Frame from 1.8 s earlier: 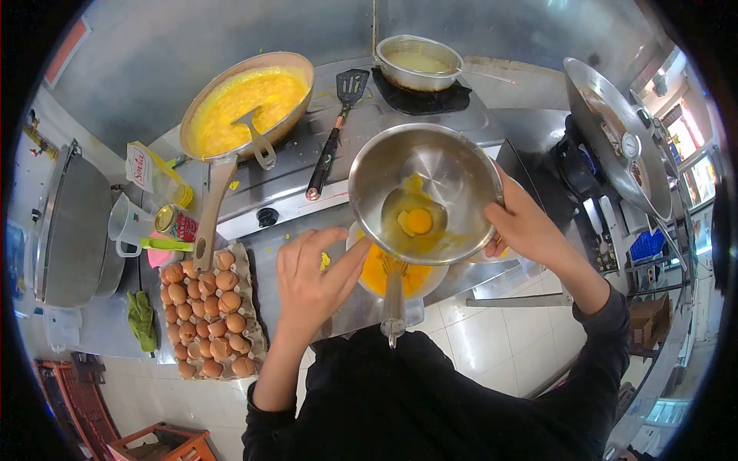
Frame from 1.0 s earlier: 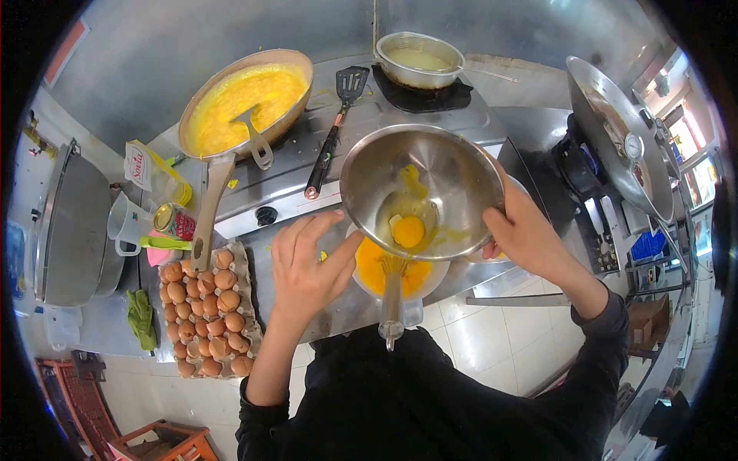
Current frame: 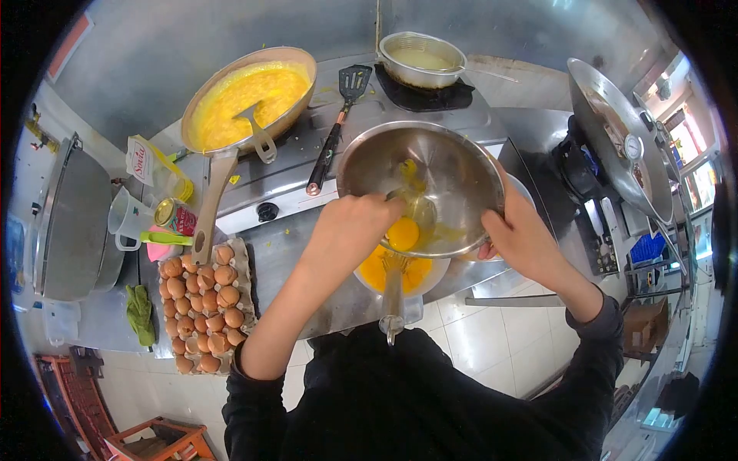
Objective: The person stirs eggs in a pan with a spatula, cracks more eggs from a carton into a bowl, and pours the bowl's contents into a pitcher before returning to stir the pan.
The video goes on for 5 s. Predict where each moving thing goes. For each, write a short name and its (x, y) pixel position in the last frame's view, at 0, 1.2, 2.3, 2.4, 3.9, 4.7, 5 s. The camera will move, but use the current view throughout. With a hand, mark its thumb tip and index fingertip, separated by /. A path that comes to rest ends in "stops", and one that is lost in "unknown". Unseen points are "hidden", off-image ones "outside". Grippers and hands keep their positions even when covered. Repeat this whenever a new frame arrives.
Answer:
stainless steel mixing bowl: (421, 190) (434, 192) (282, 305) (289, 297) stops
beige slotted spatula: (258, 129) (258, 129) (258, 129) (258, 129) (249, 105) (244, 95) (269, 44)
left hand: (379, 219)/(386, 211) (351, 251)/(370, 233) (132, 347)/(116, 335) (134, 337)/(120, 328) (167, 228)/(199, 217) (193, 210)/(211, 206) (192, 209)/(211, 204)
right hand: (492, 218)/(480, 150) (496, 223)/(491, 163) (310, 335)/(312, 329) (314, 325)/(314, 322) (250, 133)/(248, 114) (240, 98)/(244, 98) (263, 13)/(272, 22)

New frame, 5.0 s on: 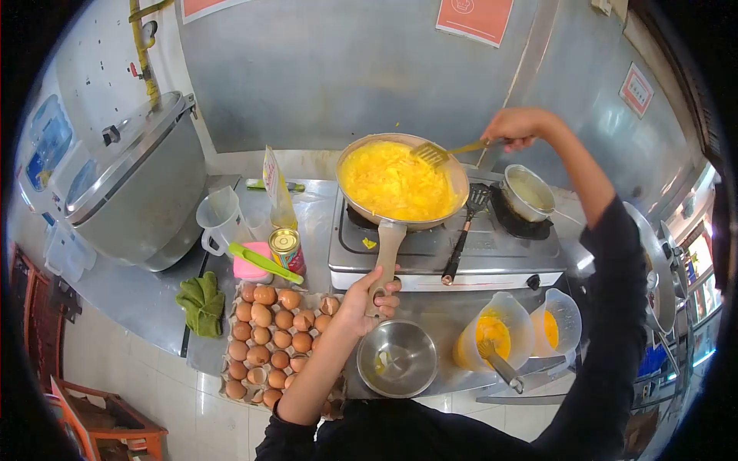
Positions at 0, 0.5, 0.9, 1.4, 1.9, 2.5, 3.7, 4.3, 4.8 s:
beige slotted spatula: (457, 151) (460, 202) (423, 158) (464, 187) (434, 160) (462, 206) (412, 204) (450, 162) (438, 194)
right hand: (492, 141)/(491, 150) (490, 207)/(495, 210) (456, 160)/(458, 155) (485, 175)/(486, 168) (475, 174)/(472, 171) (518, 204)/(507, 200) (441, 223)/(441, 221) (488, 150)/(487, 151) (466, 200)/(473, 198)

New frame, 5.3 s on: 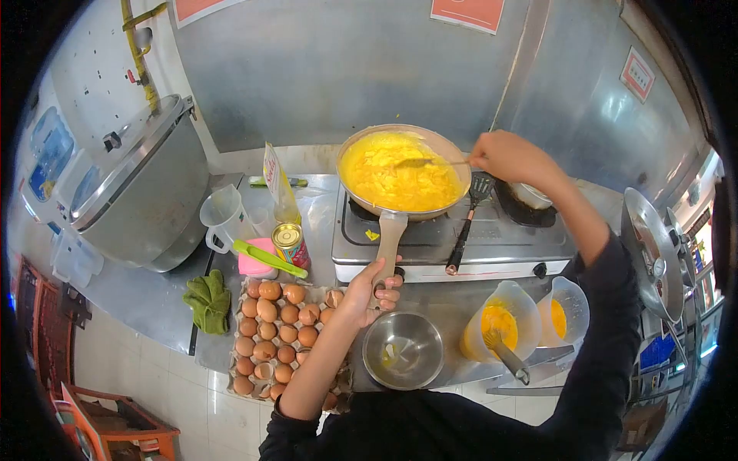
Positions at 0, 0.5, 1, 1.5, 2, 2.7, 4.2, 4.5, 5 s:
beige slotted spatula: (438, 163) (444, 181) (459, 182) (387, 174) (449, 148) (393, 149) (415, 136) (428, 142) (422, 145)
left hand: (382, 257)/(398, 259) (382, 257)/(398, 260) (383, 256)/(402, 267) (385, 258)/(397, 269) (381, 258)/(395, 269) (383, 258)/(395, 270) (379, 258)/(386, 272) (382, 260)/(391, 273) (389, 266)/(397, 276)
right hand: (478, 164)/(479, 164) (474, 187)/(475, 184) (521, 151)/(510, 155) (410, 179)/(405, 178) (494, 134)/(493, 145) (412, 153)/(415, 151) (468, 132)/(446, 123) (479, 136)/(468, 131) (456, 181)/(458, 186)

